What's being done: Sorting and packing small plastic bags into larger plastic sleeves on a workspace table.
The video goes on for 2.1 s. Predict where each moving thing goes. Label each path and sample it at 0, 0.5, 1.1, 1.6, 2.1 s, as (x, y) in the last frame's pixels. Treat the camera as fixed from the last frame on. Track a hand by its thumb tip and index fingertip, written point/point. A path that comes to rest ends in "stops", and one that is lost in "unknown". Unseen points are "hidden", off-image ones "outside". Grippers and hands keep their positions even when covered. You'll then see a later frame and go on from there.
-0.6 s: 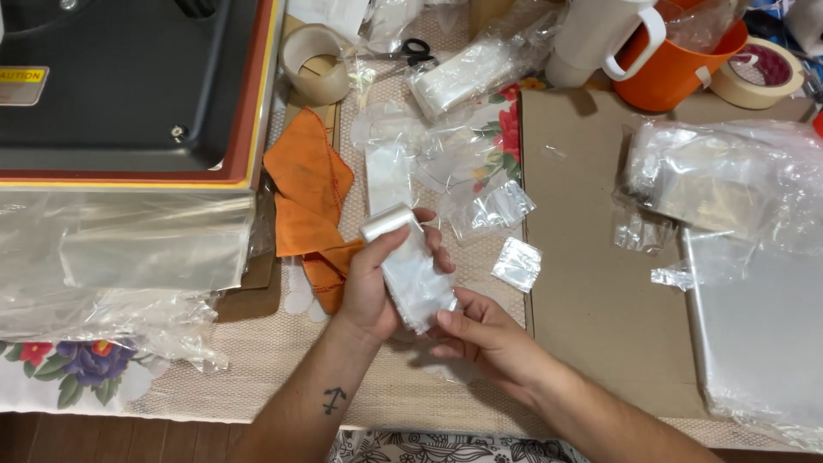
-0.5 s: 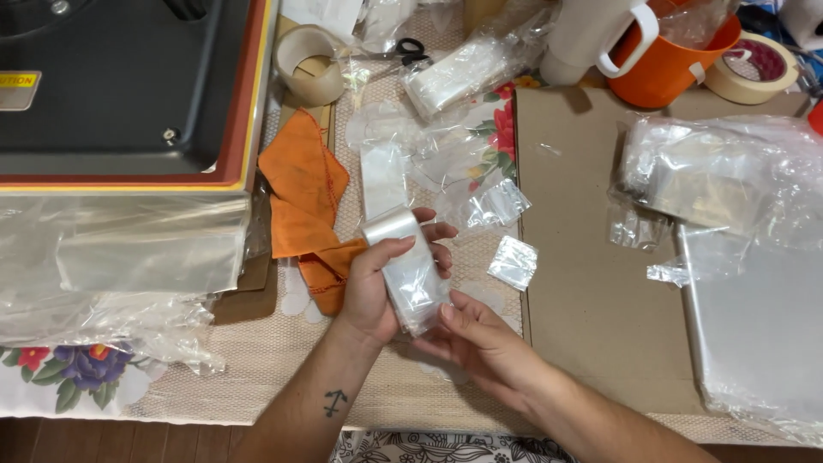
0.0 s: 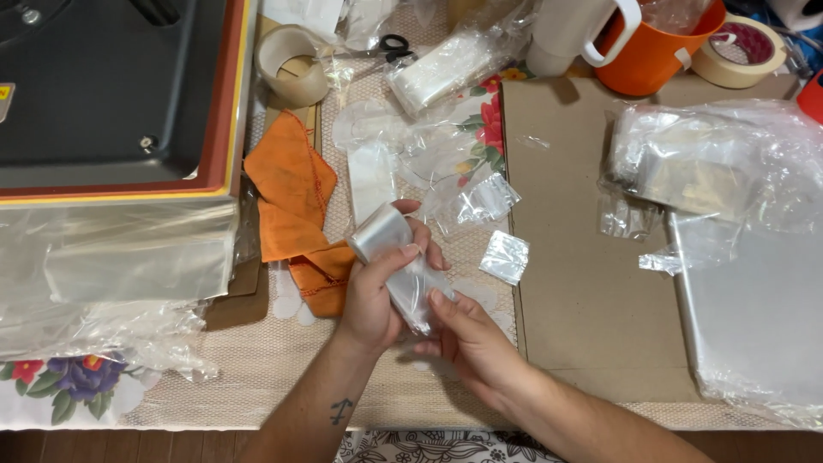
stack of small plastic bags: (401, 268) (456, 237) (558, 179) (544, 187) (495, 246)
clear empty plastic sleeve: (454, 177) (454, 177) (454, 177) (453, 165) (432, 169)
left hand: (415, 247)/(415, 211) (484, 215)/(493, 179) (472, 145)/(482, 148) (451, 115)/(473, 121) (398, 123)/(411, 127)
right hand: (429, 296)/(407, 300) (454, 238)/(441, 224) (554, 176)/(550, 173) (543, 182)/(540, 181) (497, 245)/(488, 249)

